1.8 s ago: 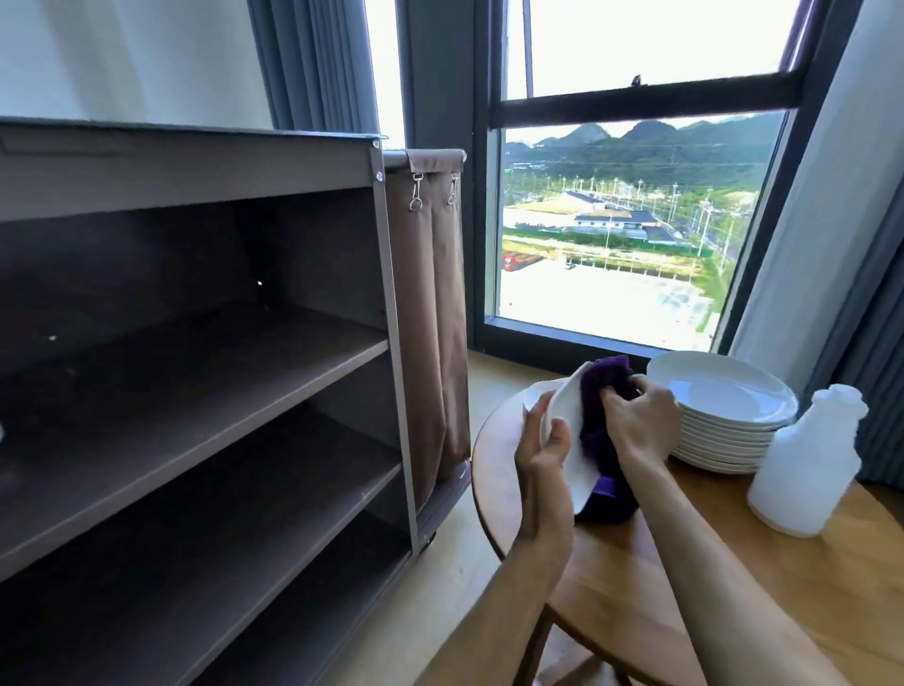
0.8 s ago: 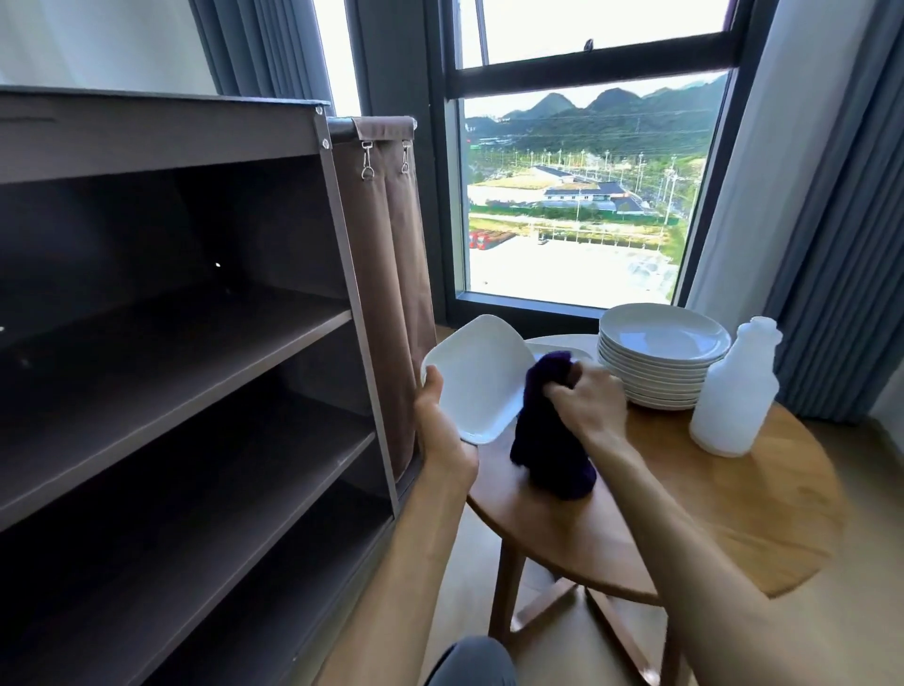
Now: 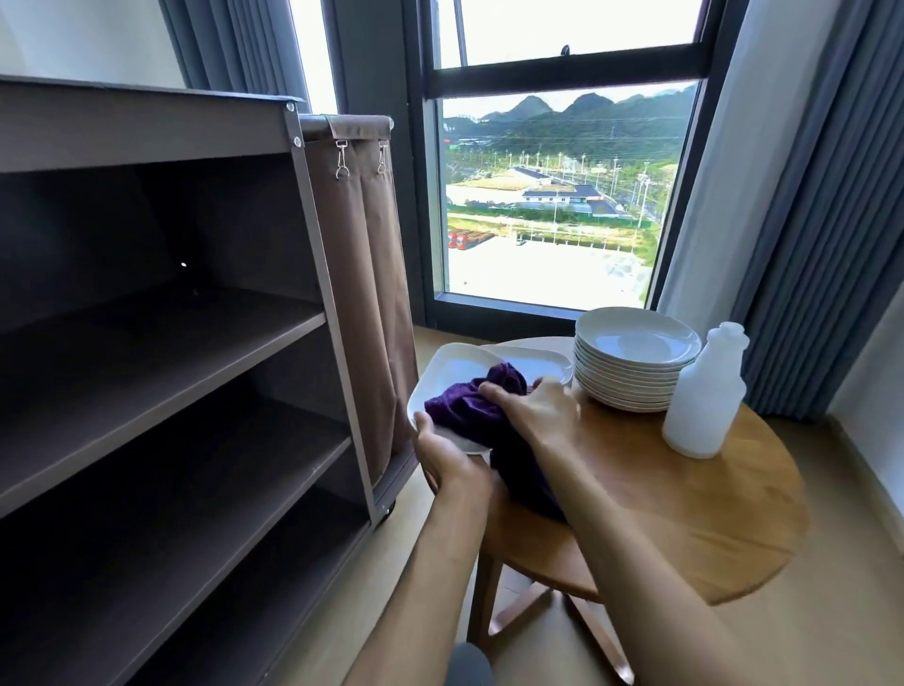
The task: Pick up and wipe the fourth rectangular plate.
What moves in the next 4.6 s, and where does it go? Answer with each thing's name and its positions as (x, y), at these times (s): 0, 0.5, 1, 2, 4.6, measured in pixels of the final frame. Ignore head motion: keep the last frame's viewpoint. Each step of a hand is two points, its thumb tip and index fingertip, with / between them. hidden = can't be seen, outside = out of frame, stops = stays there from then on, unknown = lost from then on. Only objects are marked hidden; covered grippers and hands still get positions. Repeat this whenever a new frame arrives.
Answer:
white rectangular plate: (463, 395) (486, 382) (508, 417) (528, 417) (514, 365)
purple cloth: (492, 424) (509, 396) (547, 407) (557, 377) (547, 425)
left hand: (421, 409)/(446, 401) (442, 396)/(468, 389) (527, 445)/(474, 367) (552, 421)/(546, 370) (517, 370)/(500, 351)
right hand: (481, 378)/(517, 399) (484, 409)/(498, 402) (535, 380)/(548, 377) (579, 314)/(541, 328) (559, 400)/(516, 412)

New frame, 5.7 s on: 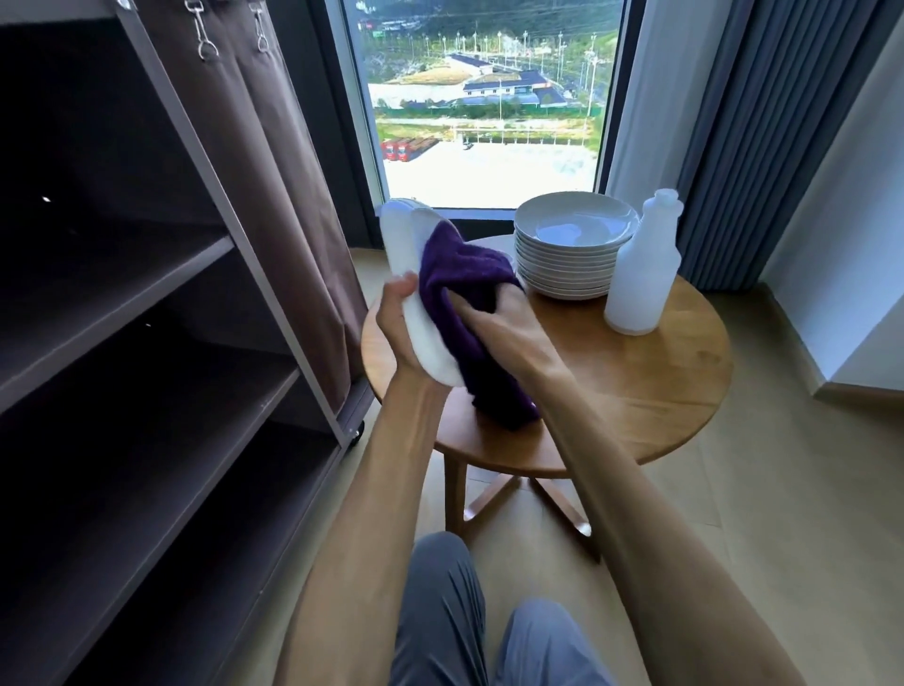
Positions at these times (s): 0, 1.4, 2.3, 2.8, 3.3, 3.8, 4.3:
white rectangular plate: (428, 290) (454, 326) (450, 320) (433, 335) (424, 332) (426, 309) (451, 333)
purple cloth: (473, 311) (572, 304) (494, 309) (460, 325) (440, 329) (449, 371) (505, 334)
left hand: (439, 267)/(456, 257) (401, 346)/(415, 322) (413, 298)/(427, 290) (396, 312)/(440, 300) (394, 296)/(435, 288) (360, 310)/(417, 313) (406, 314)/(428, 303)
right hand: (436, 289)/(445, 281) (571, 256)/(564, 269) (479, 285)/(485, 291) (457, 299)/(473, 287) (427, 322)/(421, 283) (412, 351)/(423, 348) (491, 298)/(495, 295)

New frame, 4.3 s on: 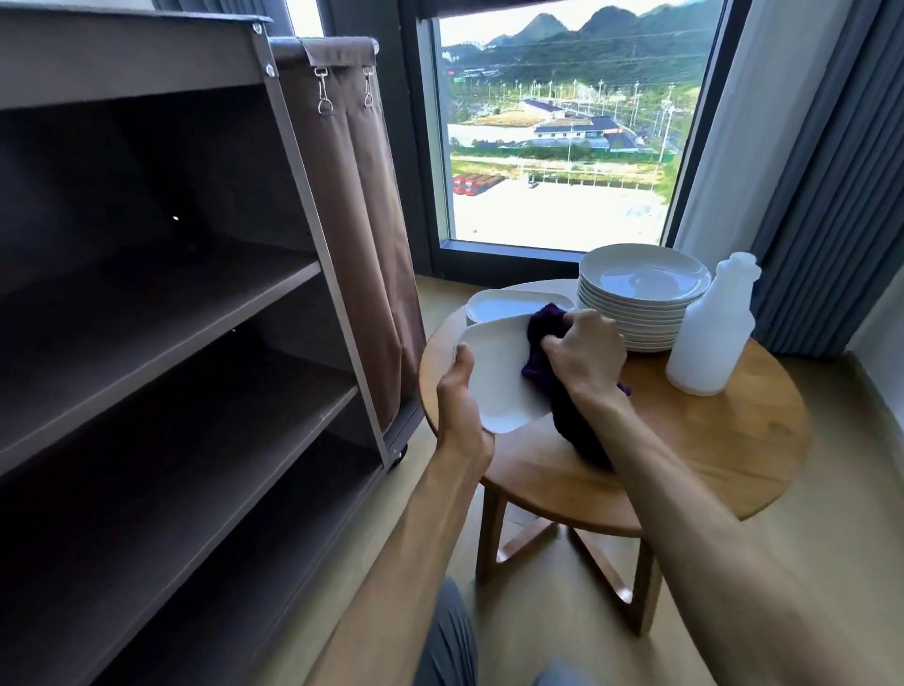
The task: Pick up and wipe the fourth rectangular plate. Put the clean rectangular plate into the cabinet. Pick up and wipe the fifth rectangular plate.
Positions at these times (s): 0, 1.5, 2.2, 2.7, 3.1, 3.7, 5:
white rectangular plate: (511, 372) (376, 350) outside outside outside outside hidden
purple cloth: (565, 379) (617, 425) hidden hidden hidden hidden (640, 414)
left hand: (470, 349)/(493, 341) (266, 353)/(325, 344) outside outside outside outside (468, 326)/(481, 336)
right hand: (552, 342)/(556, 339) (452, 344)/(437, 318) (68, 332)/(87, 329) outside outside outside (571, 387)/(591, 371)

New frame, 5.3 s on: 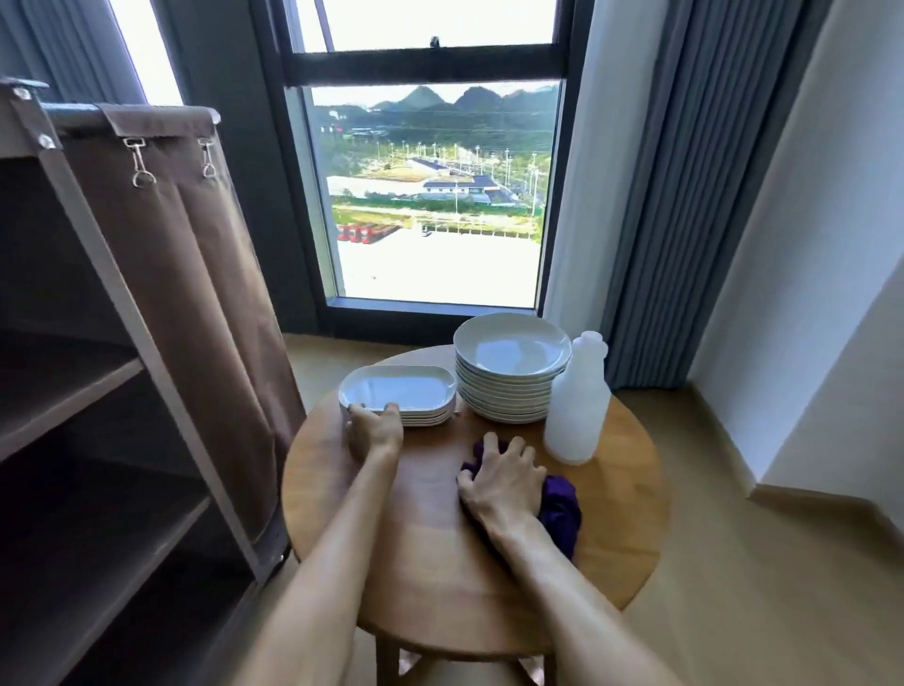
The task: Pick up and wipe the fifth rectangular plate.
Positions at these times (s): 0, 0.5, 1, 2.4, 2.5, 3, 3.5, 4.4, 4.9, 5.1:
purple cloth: (541, 502) (535, 469) (528, 477) (375, 574) (381, 551) (278, 597) (302, 619) (341, 593) (286, 542) (261, 541)
white rectangular plate: (398, 388) (396, 390) (377, 408) (354, 461) (345, 468) (313, 467) (307, 452) (349, 410) (330, 394) (315, 417)
left hand: (389, 406)/(366, 410) (347, 404)/(346, 403) (336, 437)/(342, 415) (280, 470)/(324, 461) (276, 475)/(321, 453) (273, 432)/(317, 432) (223, 478)/(287, 459) (286, 446)/(300, 424) (280, 454)/(271, 435) (260, 474)/(274, 459)
right hand: (469, 468)/(490, 449) (470, 439)/(491, 426) (473, 440)/(490, 429) (299, 502)/(302, 489) (324, 455)/(331, 441) (292, 433)/(291, 448) (290, 511)/(307, 510) (392, 425)/(358, 470) (359, 407)/(344, 394) (298, 474)/(319, 427)

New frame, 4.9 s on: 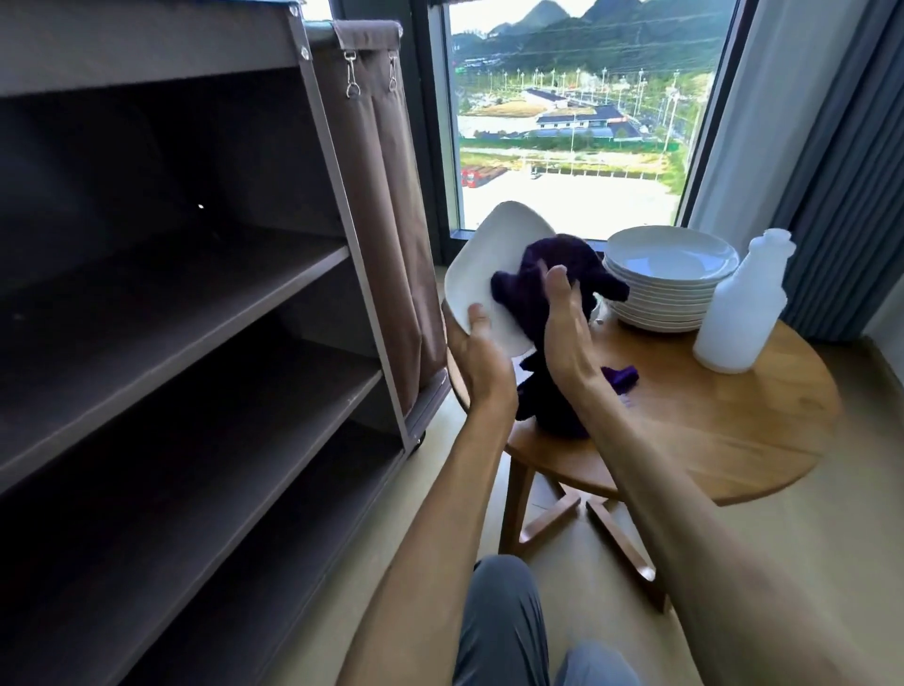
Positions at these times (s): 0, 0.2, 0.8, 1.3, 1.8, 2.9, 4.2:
purple cloth: (544, 318) (515, 324) (559, 327) (561, 355) (541, 359) (573, 335) (542, 323)
white rectangular plate: (500, 279) (484, 299) (502, 313) (477, 311) (488, 271) (511, 340) (496, 335)
left hand: (475, 310)/(461, 300) (455, 327)/(459, 323) (469, 333)/(461, 325) (486, 333)/(441, 322) (481, 281)/(450, 251) (481, 351)/(489, 324) (463, 300)/(489, 307)
right hand: (552, 268)/(529, 265) (491, 325)/(505, 293) (529, 311)/(544, 312) (524, 320)/(534, 331) (519, 310)/(527, 305) (531, 288)/(546, 274) (499, 296)/(524, 305)

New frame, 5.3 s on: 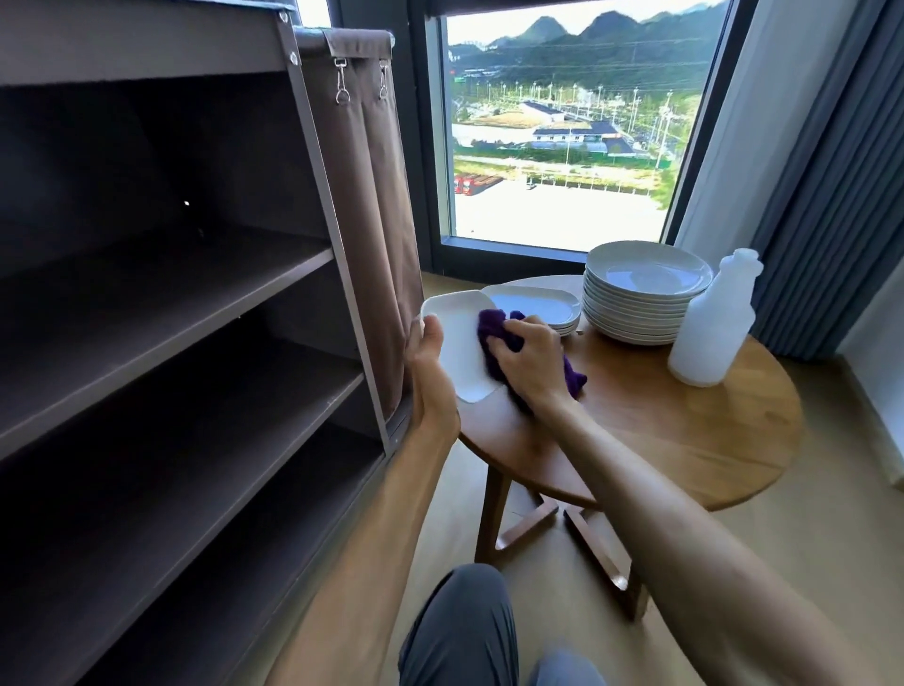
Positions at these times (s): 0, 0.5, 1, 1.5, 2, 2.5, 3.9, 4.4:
purple cloth: (516, 354) (510, 326) (518, 397) (518, 335) (553, 327) (563, 336) (537, 371) (548, 372)
white rectangular plate: (466, 344) (483, 322) (458, 331) (475, 338) (505, 350) (506, 339) (482, 353) (515, 355)
left hand: (437, 311)/(452, 312) (463, 288)/(473, 282) (412, 301)/(440, 309) (476, 369)/(492, 376) (484, 375)/(513, 394) (510, 325)/(504, 313) (444, 321)/(491, 328) (512, 308)/(535, 312)
right hand: (488, 340)/(491, 337) (488, 277)/(492, 289) (489, 362)/(500, 371) (510, 292)/(513, 278) (543, 249)/(544, 251) (539, 243)/(524, 257) (538, 333)/(546, 321) (511, 312)/(514, 313)

